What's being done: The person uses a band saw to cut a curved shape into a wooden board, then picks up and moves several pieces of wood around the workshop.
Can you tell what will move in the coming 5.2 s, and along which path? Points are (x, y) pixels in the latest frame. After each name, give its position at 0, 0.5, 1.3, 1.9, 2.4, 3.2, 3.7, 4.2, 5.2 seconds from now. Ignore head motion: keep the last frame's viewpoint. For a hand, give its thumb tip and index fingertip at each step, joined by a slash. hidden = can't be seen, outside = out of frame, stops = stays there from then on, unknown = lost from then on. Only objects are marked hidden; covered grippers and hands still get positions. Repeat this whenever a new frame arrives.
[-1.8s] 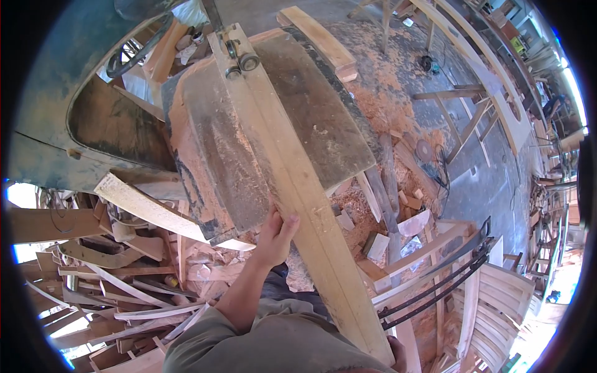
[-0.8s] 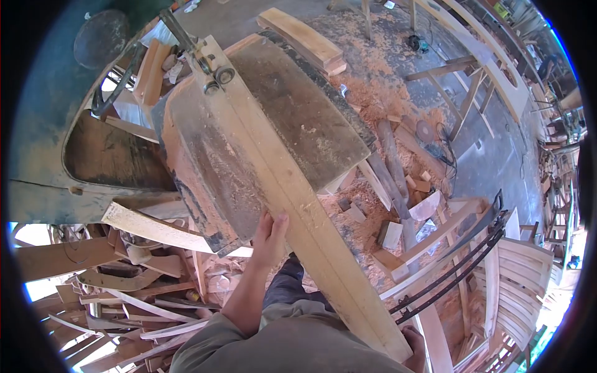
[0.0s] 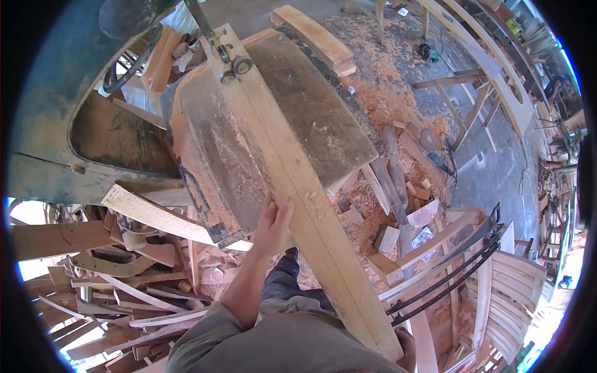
long pale wooden board with pencil line: (293, 181) (293, 182) (292, 181) (292, 178) (292, 176) (291, 171) (290, 167) (288, 163) (288, 161)
left hand: (287, 204)/(286, 191) (306, 229)/(304, 212) (302, 224)/(303, 211) (301, 219)/(302, 207) (301, 214)/(303, 202) (302, 203)/(298, 193) (302, 200)/(298, 191) (300, 197)/(296, 188) (294, 188)/(295, 181)

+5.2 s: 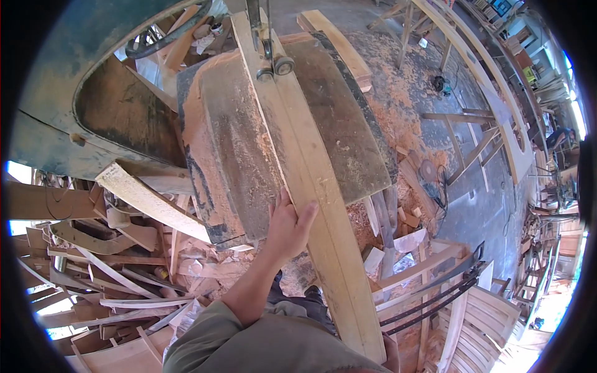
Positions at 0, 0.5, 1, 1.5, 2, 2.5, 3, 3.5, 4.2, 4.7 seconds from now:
long pale wooden board with pencil line: (311, 175) (309, 173) (306, 174) (299, 173) (300, 170) (300, 169) (299, 169) (299, 176) (320, 252) (316, 220)
left hand: (314, 205)/(312, 196) (312, 200)/(311, 195) (304, 200)/(309, 195) (297, 196)/(300, 194) (295, 193)/(299, 191) (293, 189)/(298, 185) (291, 185)/(296, 184) (288, 179)/(290, 178) (291, 200)/(281, 190) (340, 321)/(337, 309)

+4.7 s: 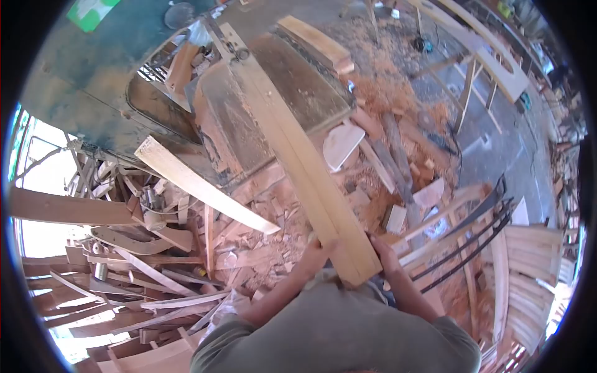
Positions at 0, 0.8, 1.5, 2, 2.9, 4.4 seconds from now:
long pale wooden board with pencil line: (291, 145) (291, 142) (290, 138) (289, 136) stops
left hand: (337, 241)/(336, 233) (344, 264)/(341, 251) (343, 268)/(344, 255) (343, 265)/(345, 253) (341, 262)/(343, 250) (342, 254)/(342, 242)
right hand: (368, 240)/(358, 233) (364, 251)/(360, 230) stops

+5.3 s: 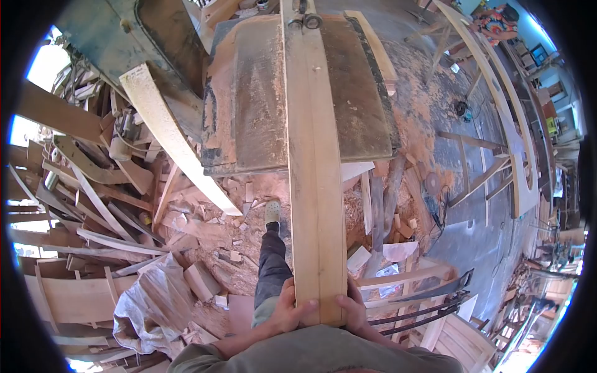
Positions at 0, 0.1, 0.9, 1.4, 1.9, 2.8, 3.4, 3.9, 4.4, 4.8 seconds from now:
left hand: (313, 304)/(313, 286) (314, 304)/(314, 285) (318, 302)/(317, 284) (320, 299)/(319, 281) (321, 297)/(321, 280) (321, 292)/(322, 276) (320, 288)/(323, 275) (298, 273)/(292, 243) (302, 271)/(293, 242) (302, 269)/(294, 242)

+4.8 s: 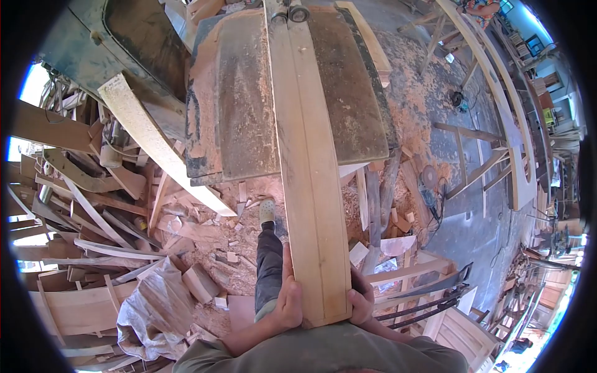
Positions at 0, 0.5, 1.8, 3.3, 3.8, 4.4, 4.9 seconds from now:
long pale wooden board with pencil line: (306, 131) (305, 129) (304, 127) (302, 123) (302, 121) stops
right hand: (349, 294)/(343, 263) (350, 290)/(343, 261) (352, 283)/(344, 258) (347, 276)/(340, 250) (348, 271)/(342, 246) (348, 268)/(342, 243) (347, 265)/(340, 240)

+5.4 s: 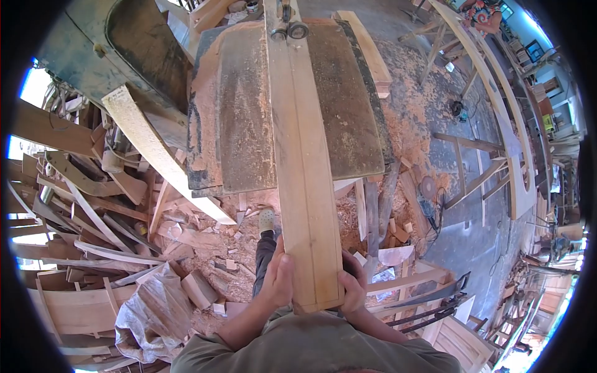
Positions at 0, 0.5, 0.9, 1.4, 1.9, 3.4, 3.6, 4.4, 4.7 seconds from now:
long pale wooden board with pencil line: (300, 132) (299, 130) (299, 128) (300, 126) (299, 123) (296, 113) (296, 112) (296, 108) (295, 106)
left hand: (286, 255)/(302, 243) (284, 252)/(295, 237) (286, 251)/(296, 235) (283, 274)/(280, 240) (285, 275)/(281, 242) (282, 263)/(280, 229) (283, 262)/(279, 230) (281, 264)/(290, 238) (278, 255)/(289, 226)
right hand: (342, 273)/(337, 249) (341, 271)/(336, 246) (341, 269)/(336, 244) (349, 263)/(342, 246) (347, 261)/(338, 243) (339, 246)/(332, 228) (340, 246)/(333, 228) (337, 242)/(329, 224) (334, 240)/(328, 222)

